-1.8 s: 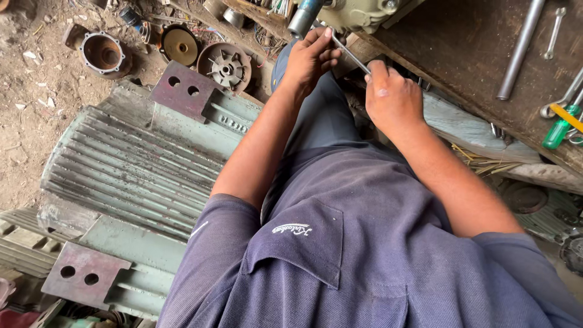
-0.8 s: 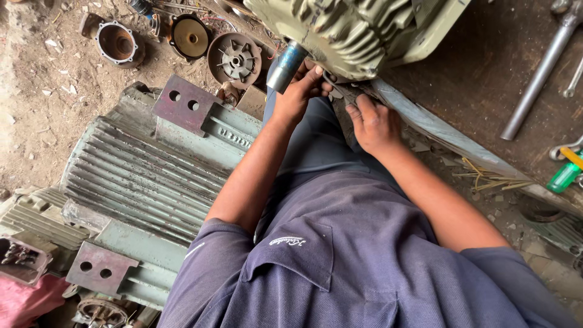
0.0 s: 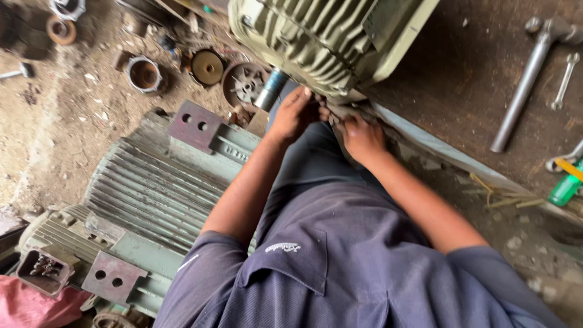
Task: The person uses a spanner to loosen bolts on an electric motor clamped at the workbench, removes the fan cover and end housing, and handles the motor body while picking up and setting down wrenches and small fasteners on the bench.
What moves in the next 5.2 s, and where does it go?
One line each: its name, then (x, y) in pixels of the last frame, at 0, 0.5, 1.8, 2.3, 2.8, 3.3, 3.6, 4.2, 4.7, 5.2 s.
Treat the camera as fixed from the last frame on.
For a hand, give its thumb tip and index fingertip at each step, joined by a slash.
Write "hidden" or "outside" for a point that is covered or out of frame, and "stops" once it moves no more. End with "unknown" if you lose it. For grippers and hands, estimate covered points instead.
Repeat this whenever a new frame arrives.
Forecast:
green finned electric motor: (330, 38) (330, 38) (330, 38) outside outside outside outside outside outside outside
offset ring spanner: (335, 112) hidden (443, 81) (458, 44) (446, 46) (441, 51) (440, 53) (451, 47) (508, 45) (501, 63)
left hand: (306, 89)/(317, 95) (306, 98)/(318, 101) (276, 97)/(253, 76) (260, 76)/(260, 86) (271, 81)/(249, 88) (240, 77)/(247, 88) (272, 91)/(248, 88) (233, 77)/(231, 76) (259, 86)/(244, 81) (234, 66)/(206, 39)
right hand: (340, 128)/(345, 118) (330, 122)/(332, 110) (438, 118)/(430, 119) (446, 73)/(437, 81) (438, 77)/(433, 83) (434, 78)/(431, 88) (434, 81)/(432, 88) (440, 80)/(446, 70) (464, 90)/(484, 69) outside

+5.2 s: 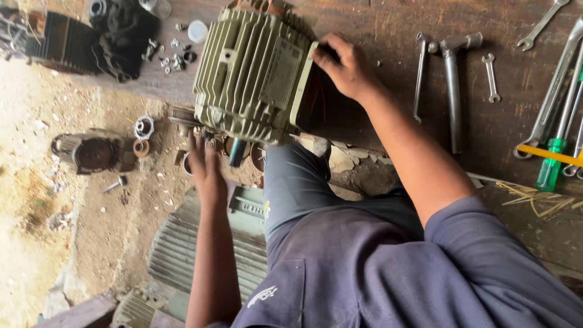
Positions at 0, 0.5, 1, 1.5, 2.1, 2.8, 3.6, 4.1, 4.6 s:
green finned electric motor: (255, 73) (269, 72) (298, 69) (329, 94) (323, 95) (312, 88) (303, 93) (301, 105) (302, 105)
left hand: (219, 145)/(204, 132) (246, 104)/(203, 88) (253, 69)/(232, 25) (299, 91)/(273, 70) (295, 96)/(277, 74) (293, 97)/(277, 73) (285, 104)/(271, 83) stops
right hand: (314, 55)/(319, 42) (325, 99)/(334, 86) (369, 143)/(381, 129) (401, 102)/(417, 63) (409, 110)/(431, 62) (393, 126)/(393, 120) (438, 110)/(449, 95) (405, 126)/(417, 97) (400, 122)/(414, 92)

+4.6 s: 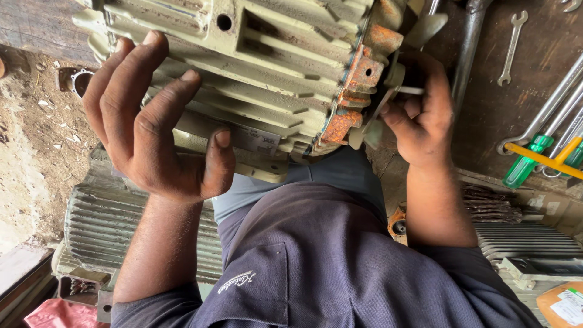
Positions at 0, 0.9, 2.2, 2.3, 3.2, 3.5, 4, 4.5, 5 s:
green finned electric motor: (246, 73) (242, 73) (246, 47) (245, 47) (250, 47) (249, 47) (237, 40) outside outside
left hand: (222, 124)/(188, 74) (221, 123)/(187, 76) (180, 114)/(135, 63) (178, 114)/(135, 63) (182, 107)/(139, 56) (187, 105)/(147, 54) (206, 97)/(172, 49) outside outside
right hand: (386, 109)/(408, 58) (376, 108)/(403, 60) (334, 100)/(371, 53) (334, 100)/(370, 51) (342, 95)/(374, 51) (344, 94)/(371, 47) (353, 75)/(385, 32) (380, 56)/(415, 7) (380, 53)/(417, 10)

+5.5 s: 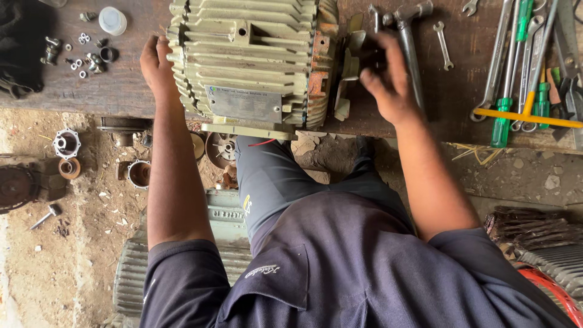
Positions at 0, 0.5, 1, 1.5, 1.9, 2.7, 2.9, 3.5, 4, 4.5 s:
green finned electric motor: (253, 64) (255, 63) (257, 62) (258, 57) (253, 57) (256, 55) (256, 57) (260, 56) (268, 59) (280, 55)
left hand: (160, 32)/(165, 29) (162, 32)/(169, 32) (163, 33)/(171, 38) (135, 46)/(130, 37) (253, 104)/(217, 74) (260, 85)/(231, 66) (261, 86)/(234, 68) (262, 89)/(235, 71) (173, 76)/(152, 41) (198, 48)/(196, 43)
right hand: (362, 81)/(375, 35) (354, 89)/(363, 33) (354, 91)/(364, 33) (351, 87)/(364, 48) (351, 95)/(354, 70) (348, 85)/(359, 51) (353, 76)/(360, 53) (367, 82)/(373, 56) (415, 91)/(421, 82) (434, 105)/(439, 99)

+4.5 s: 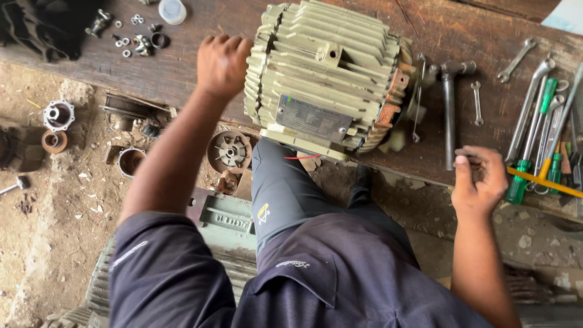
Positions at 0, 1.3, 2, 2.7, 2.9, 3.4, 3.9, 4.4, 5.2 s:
green finned electric motor: (323, 80) (323, 78) (324, 77) (311, 75) stops
left hand: (247, 57)/(246, 52) (240, 40)/(237, 63) (236, 30)/(233, 47) (234, 55)/(235, 47) (235, 55)/(236, 48) (236, 50)/(235, 38) (231, 46)/(235, 47) (234, 40)/(231, 46) (238, 59)/(232, 56)
right hand: (461, 156)/(467, 152) (438, 155)/(444, 148) (440, 161)/(447, 155) (434, 167)/(440, 162) (428, 166)/(433, 161) (431, 166)/(436, 162) (426, 166)/(431, 163) (427, 167)/(431, 164) (430, 171)/(434, 169)

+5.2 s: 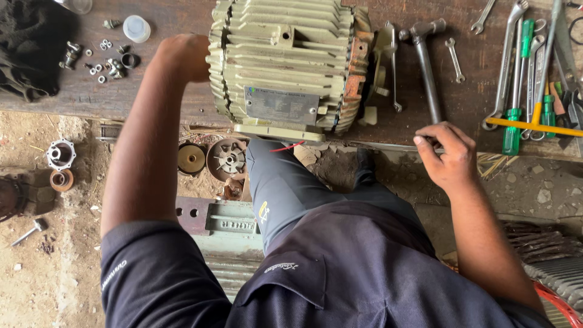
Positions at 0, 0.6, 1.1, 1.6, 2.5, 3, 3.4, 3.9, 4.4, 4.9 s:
left hand: (211, 63)/(206, 61) (212, 77)/(202, 77) (203, 63)/(208, 57) (209, 60)/(210, 54) (209, 77)/(201, 72) (206, 67)/(203, 63) (212, 73)/(210, 72) (212, 72)/(207, 63) (198, 62)/(201, 48) (201, 58)/(206, 44)
right hand: (418, 136)/(422, 133) (421, 137)/(423, 134) (412, 136)/(415, 132) (414, 137)/(417, 134) (415, 138)/(418, 134) (406, 137)/(410, 133) (409, 138)/(414, 134) (413, 136)/(417, 133) (413, 140)/(417, 137) (429, 143)/(433, 140)

